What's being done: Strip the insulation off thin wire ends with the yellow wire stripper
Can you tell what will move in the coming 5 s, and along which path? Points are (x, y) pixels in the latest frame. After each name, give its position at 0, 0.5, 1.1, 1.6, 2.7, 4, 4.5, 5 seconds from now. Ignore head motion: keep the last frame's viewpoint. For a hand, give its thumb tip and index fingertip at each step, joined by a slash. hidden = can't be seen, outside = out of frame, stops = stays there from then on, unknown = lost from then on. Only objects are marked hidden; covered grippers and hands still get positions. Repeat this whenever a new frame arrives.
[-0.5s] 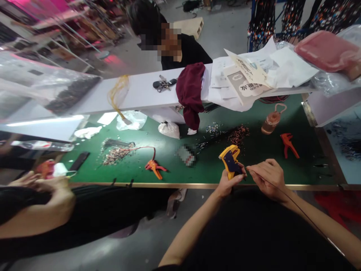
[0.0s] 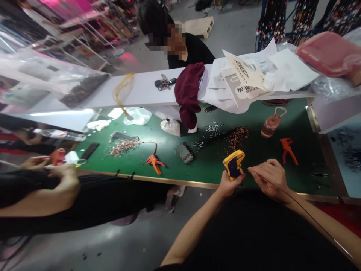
yellow and blue wire stripper: (234, 166) (229, 158) (223, 164) (206, 164) (215, 161) (215, 157) (214, 157) (217, 161)
thin black wire: (297, 202) (271, 158) (248, 153) (231, 154) (246, 160) (246, 169) (246, 165) (239, 151)
left hand: (246, 174)/(242, 179) (240, 172)/(240, 165) (225, 184)/(234, 175) (204, 182)/(215, 177) (222, 177)/(225, 168) (224, 169)/(224, 168) (223, 166)/(220, 171) (220, 178)/(226, 172)
right hand: (252, 172)/(246, 173) (258, 155)/(253, 160) (247, 148)/(243, 154) (227, 149)/(227, 156) (239, 155)/(234, 163) (224, 161)/(220, 164) (228, 158)/(225, 164) (236, 146)/(233, 153)

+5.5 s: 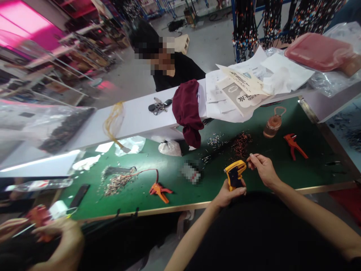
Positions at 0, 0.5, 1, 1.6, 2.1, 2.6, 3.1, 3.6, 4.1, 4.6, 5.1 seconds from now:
yellow and blue wire stripper: (235, 175) (234, 176) (229, 170) (229, 170) (231, 170) (228, 170) (228, 170) (232, 173) stops
thin black wire: (253, 158) (252, 159) (258, 161) (271, 173) (276, 186) (276, 189) (275, 187) (255, 158) (253, 159) stops
left hand: (246, 190)/(245, 187) (245, 185)/(239, 190) (241, 185)/(243, 173) (240, 183)/(242, 171) (243, 184)/(242, 177) (242, 180)/(240, 177) (239, 176)/(235, 184) (241, 191)/(244, 180) (244, 195)/(247, 183) (245, 194)/(246, 185) (246, 190)/(245, 186)
right hand: (249, 154)/(246, 162) (248, 155)/(245, 163) (252, 158)/(250, 167) (253, 170)/(249, 171) (242, 174)/(238, 175) (242, 175)/(238, 176) (243, 174)/(240, 176) (251, 156)/(250, 161) (250, 157)/(250, 162) (247, 157)/(247, 163) (246, 157)/(247, 163)

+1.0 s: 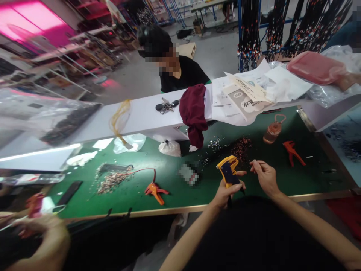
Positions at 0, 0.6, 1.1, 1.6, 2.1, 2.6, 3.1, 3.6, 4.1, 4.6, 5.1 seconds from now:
yellow and blue wire stripper: (229, 172) (229, 171) (231, 171) (229, 172) (228, 171) (233, 174) (234, 177) (235, 178) (234, 177) (232, 172) (227, 170)
thin black wire: (258, 164) (270, 176) (275, 188) (275, 191) (274, 189) (255, 161) (254, 162) (251, 163) (251, 162) (251, 160) (265, 168)
left hand: (241, 186)/(243, 176) (240, 185)/(242, 173) (242, 186)/(241, 180) (242, 182)/(240, 180) (239, 178)/(235, 186) (241, 193)/(244, 183) (243, 197)/(246, 186) (245, 195)/(245, 188) (245, 192)/(244, 189) (243, 181)/(238, 188) (241, 183)/(239, 175)
right hand: (253, 160)/(250, 169) (252, 172)/(248, 173) (242, 175)/(239, 176) (242, 176)/(239, 178) (243, 175)/(240, 177) (252, 158)/(250, 163) (251, 159)/(250, 165) (248, 159)/(247, 165) (247, 159)/(247, 166) (247, 158)/(247, 165) (248, 164)/(247, 167)

